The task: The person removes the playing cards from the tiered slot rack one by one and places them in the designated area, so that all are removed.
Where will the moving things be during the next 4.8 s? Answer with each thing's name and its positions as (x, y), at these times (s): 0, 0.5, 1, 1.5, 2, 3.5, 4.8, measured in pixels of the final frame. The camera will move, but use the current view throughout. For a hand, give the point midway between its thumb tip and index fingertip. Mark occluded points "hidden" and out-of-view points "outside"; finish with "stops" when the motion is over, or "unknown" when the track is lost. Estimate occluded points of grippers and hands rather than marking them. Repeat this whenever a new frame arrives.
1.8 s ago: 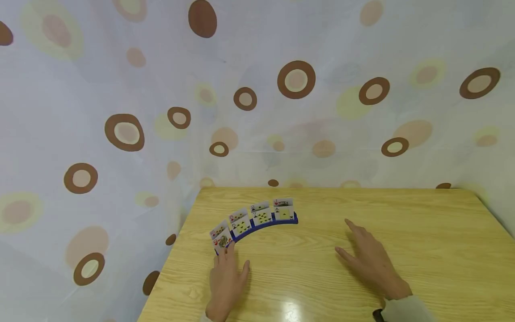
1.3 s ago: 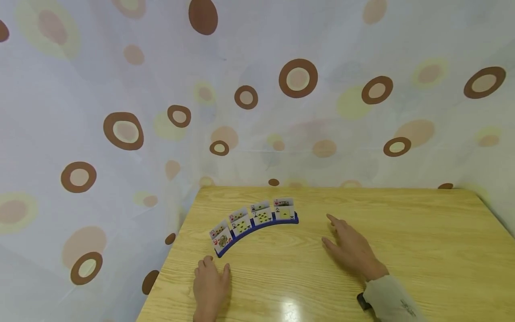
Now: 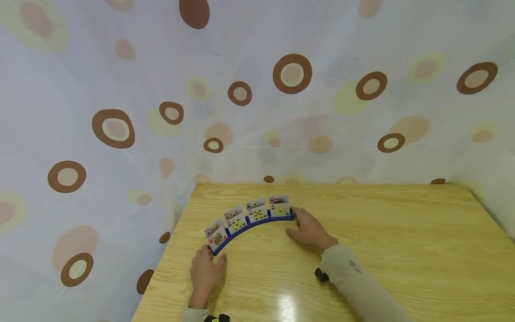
blue curved card rack: (249, 224) (250, 226) (258, 229) (275, 227) (291, 228) (309, 233) (310, 233)
ace of clubs card: (280, 210) (280, 212) (290, 218) (310, 220) (327, 225) (349, 236) (351, 235)
seven of clubs card: (257, 214) (259, 216) (267, 219) (285, 219) (301, 221) (321, 227) (323, 227)
five of clubs card: (237, 223) (237, 225) (245, 227) (262, 224) (278, 223) (296, 227) (297, 227)
queen of hearts card: (217, 238) (218, 240) (224, 240) (241, 235) (255, 232) (272, 232) (273, 232)
left hand: (226, 248) (222, 247) (227, 244) (242, 238) (257, 235) (273, 236) (274, 237)
right hand: (294, 215) (295, 215) (304, 219) (324, 224) (340, 231) (362, 241) (364, 240)

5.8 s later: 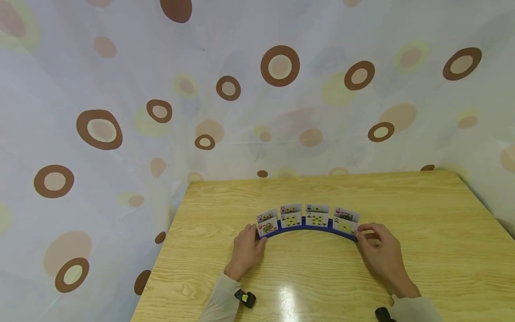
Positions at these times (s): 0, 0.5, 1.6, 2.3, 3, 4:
ace of clubs card: (344, 226) (341, 228) (314, 257) (314, 262) stops
right hand: (358, 229) (354, 231) (329, 256) (328, 259) (333, 257) (338, 234)

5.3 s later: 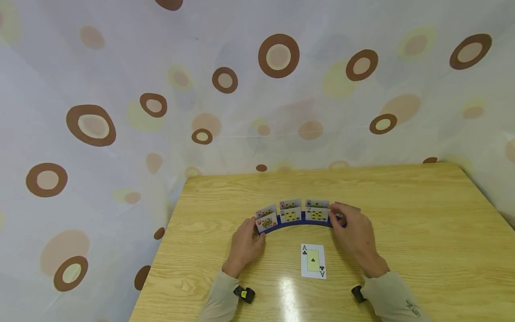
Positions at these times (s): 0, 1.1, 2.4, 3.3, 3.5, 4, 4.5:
seven of clubs card: (317, 215) (324, 220) (340, 259) (337, 258) (336, 258) (336, 263) (336, 263)
right hand: (332, 209) (340, 211) (350, 241) (347, 240) (348, 239) (348, 237) (335, 227)

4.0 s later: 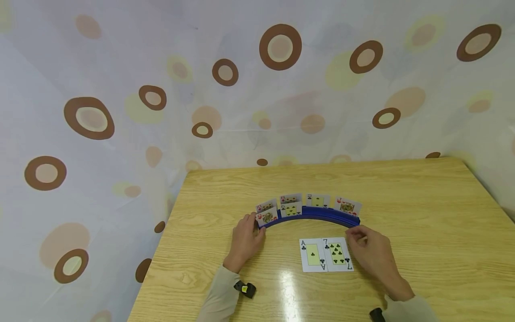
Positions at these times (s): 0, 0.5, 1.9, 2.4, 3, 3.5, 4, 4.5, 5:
five of clubs card: (291, 209) (291, 209) (291, 212) (291, 213) (302, 211) (314, 219) (327, 230) (340, 238) (351, 245)
right hand: (348, 232) (336, 222) (305, 203) (306, 207) (317, 207) (328, 212) (337, 216) (348, 221) (360, 226)

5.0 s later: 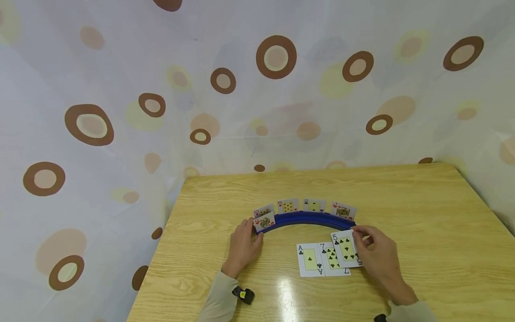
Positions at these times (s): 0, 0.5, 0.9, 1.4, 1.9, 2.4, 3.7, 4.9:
five of clubs card: (348, 249) (355, 252) (360, 254) stops
right hand: (355, 229) (364, 233) (369, 235) (366, 239) (367, 237) (366, 237) (358, 235) (321, 221)

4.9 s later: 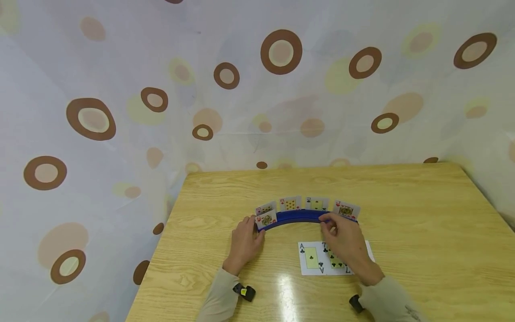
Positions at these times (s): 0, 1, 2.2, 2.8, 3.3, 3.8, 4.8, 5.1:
queen of hearts card: (266, 219) (266, 219) (266, 221) (265, 223) (269, 226) (288, 230) (325, 235) (331, 238)
right hand: (324, 220) (294, 210) (280, 212) (279, 215) (283, 215) (301, 216) (337, 220) (343, 223)

